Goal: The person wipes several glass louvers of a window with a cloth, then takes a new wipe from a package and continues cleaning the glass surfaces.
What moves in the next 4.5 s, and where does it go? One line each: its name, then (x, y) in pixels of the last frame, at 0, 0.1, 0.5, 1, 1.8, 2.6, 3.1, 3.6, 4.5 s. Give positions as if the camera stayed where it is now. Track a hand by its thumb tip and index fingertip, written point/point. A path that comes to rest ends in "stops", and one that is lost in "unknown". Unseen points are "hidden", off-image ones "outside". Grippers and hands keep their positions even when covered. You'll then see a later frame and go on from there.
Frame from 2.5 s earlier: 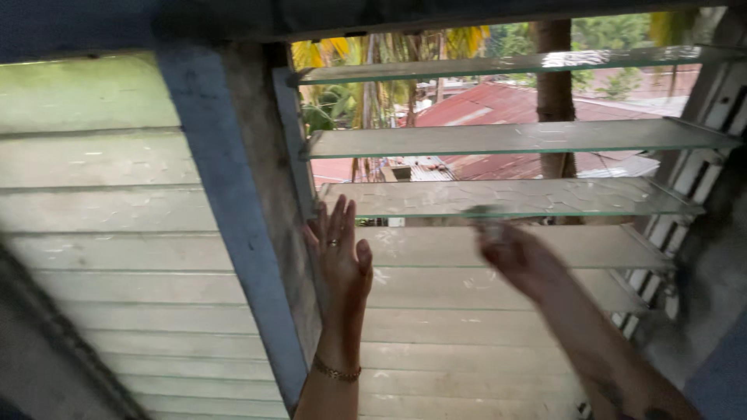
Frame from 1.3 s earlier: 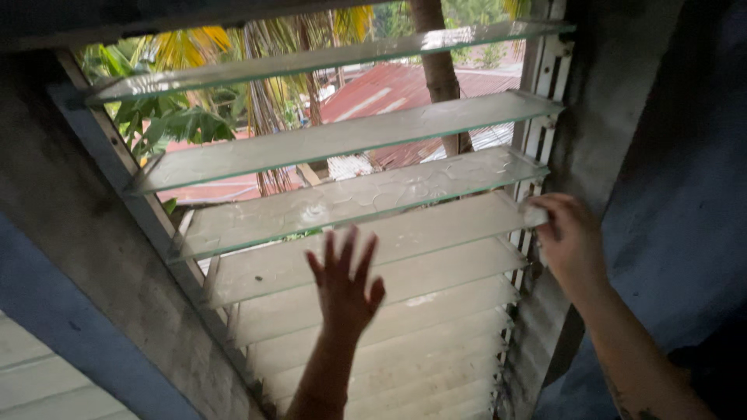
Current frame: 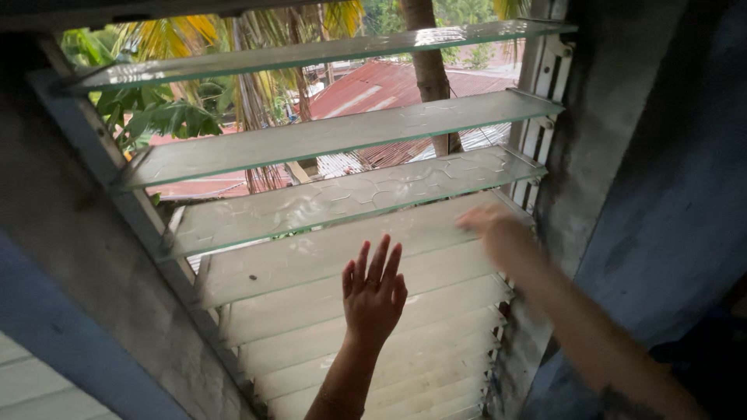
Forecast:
small crumpled dirty wipe: (469, 228) (484, 201) (492, 197) (476, 201) (406, 229) (357, 235) (382, 221) (351, 239) (292, 248)
left hand: (396, 271)/(397, 243) (399, 272)/(398, 244) (395, 272)/(394, 243) (396, 272)/(392, 243) (394, 274)/(377, 246) (397, 275)/(378, 246) (316, 306)/(281, 279) (280, 311)/(232, 288) (245, 329)/(194, 310)
right hand: (475, 229)/(458, 222) (495, 201)/(481, 199) (505, 203)/(501, 204) (480, 200)/(478, 199) (419, 232)/(404, 224) (371, 250)/(360, 242) (392, 223)/(395, 219) (376, 241)/(363, 240) (302, 250)/(303, 246)

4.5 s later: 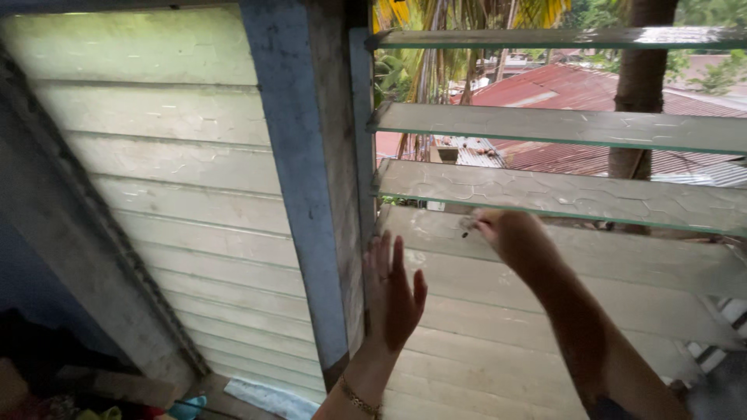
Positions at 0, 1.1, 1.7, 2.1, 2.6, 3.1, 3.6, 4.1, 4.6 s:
small crumpled dirty wipe: (469, 223) (378, 243) (413, 231) (497, 244) (629, 260) (570, 226) (659, 246) (552, 244) (734, 261)
left hand: (419, 272)/(395, 239) (412, 271)/(389, 249) (420, 273)/(393, 254) (463, 284)/(430, 250) (494, 283)/(476, 240) (490, 280)/(472, 239) (491, 281)/(473, 239) (515, 286)/(500, 245) (535, 292)/(529, 255)
right hand: (479, 228)/(479, 225) (391, 238)/(384, 234) (426, 249)/(427, 246) (503, 255)/(499, 248) (638, 250)/(637, 248) (564, 220)/(570, 211) (666, 254)/(659, 246) (559, 254)/(549, 247) (736, 272)/(730, 269)

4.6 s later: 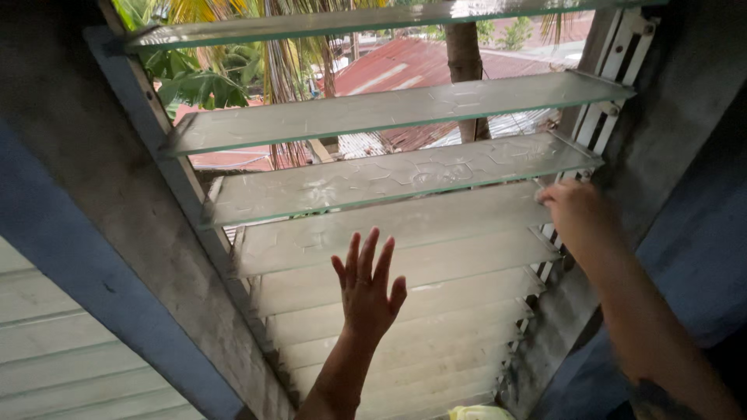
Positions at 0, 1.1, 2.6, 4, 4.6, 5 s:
small crumpled dirty wipe: (542, 196) (421, 242) (435, 219) (341, 226) (398, 227) (244, 231)
left hand: (403, 273)/(389, 239) (406, 297)/(376, 255) (354, 255)/(351, 230) (339, 261)/(309, 229) (285, 292)/(233, 271) (283, 289)/(224, 262)
right hand: (545, 205)/(541, 202) (444, 234)/(421, 229) (446, 223)/(433, 217) (347, 232)/(340, 230) (418, 236)/(401, 229) (261, 226)/(251, 227)

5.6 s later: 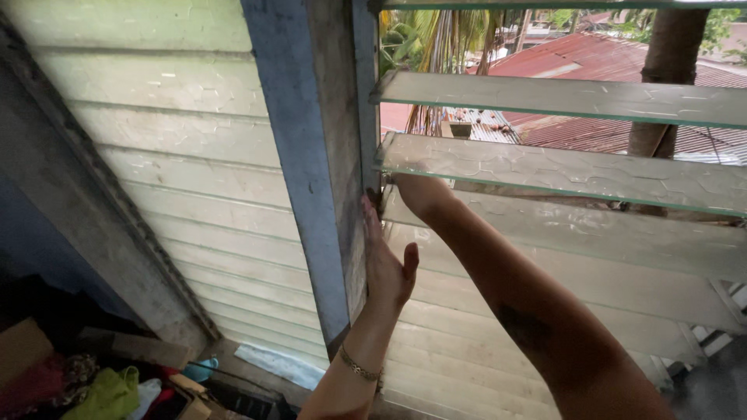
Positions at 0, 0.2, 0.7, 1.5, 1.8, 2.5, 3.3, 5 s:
small crumpled dirty wipe: (390, 178) (391, 188) (574, 225) (736, 257) (708, 269) (700, 242) outside (576, 235)
left hand: (418, 239)/(367, 203) (423, 248)/(368, 204) (448, 264)/(428, 206) (458, 255)/(445, 205) (535, 282)/(530, 231) (548, 256)/(549, 225) (546, 254)/(549, 224) (543, 261)/(549, 228)
right hand: (400, 176)/(397, 173) (403, 199)/(393, 202) (598, 229)/(577, 224) outside/(733, 259) (735, 290)/(726, 271) (740, 231)/(738, 218) outside (585, 230)/(580, 221)

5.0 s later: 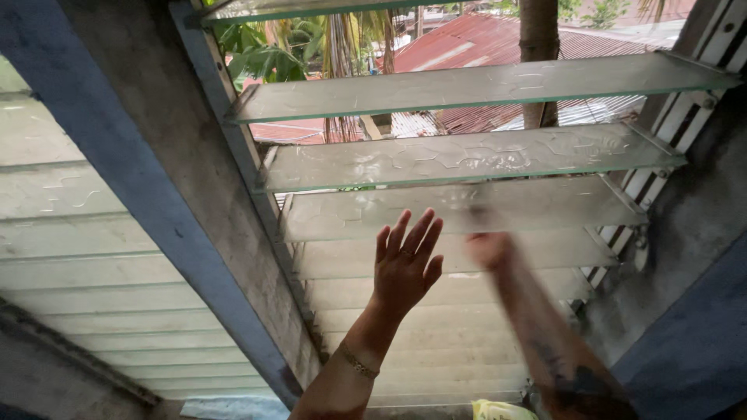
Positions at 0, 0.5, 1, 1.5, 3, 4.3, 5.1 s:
small crumpled dirty wipe: (479, 212) (481, 204) (488, 201) (505, 196) (354, 224) (547, 233) (621, 234)
left hand: (441, 251)/(438, 219) (441, 252)/(438, 218) (438, 259)/(424, 219) (363, 260)/(333, 223) (333, 262)/(303, 227) (329, 257)/(306, 225) (428, 254)/(421, 223)
right hand: (484, 206)/(478, 198) (481, 213)/(479, 204) (499, 202)/(494, 194) (506, 191)/(500, 187) (371, 228)/(362, 227) (553, 237)/(544, 235) (626, 238)/(623, 229)

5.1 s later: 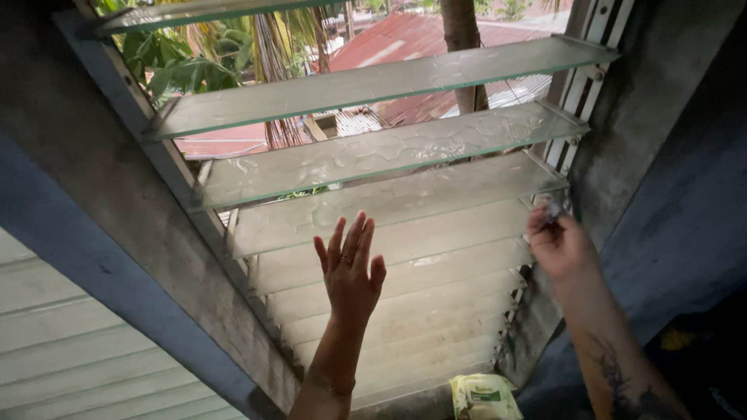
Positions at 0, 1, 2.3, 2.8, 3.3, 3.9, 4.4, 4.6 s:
yellow wet wipes package: (484, 398) (497, 365) (511, 361) (462, 278) (409, 292) (398, 299) (398, 313) (394, 313)
left hand: (380, 251)/(370, 222) (479, 390)/(492, 377) (490, 393)/(492, 368) (459, 339)/(397, 278) (408, 321)/(366, 282) (406, 311)/(357, 286) (387, 316)/(355, 289) (380, 314)/(346, 283)
right hand: (553, 213)/(550, 205) (540, 318)/(527, 317) (545, 362)/(544, 363) (524, 277)/(519, 268) (449, 305)/(441, 265) (426, 321)/(429, 272) (461, 302)/(438, 298) (456, 310)/(428, 308)

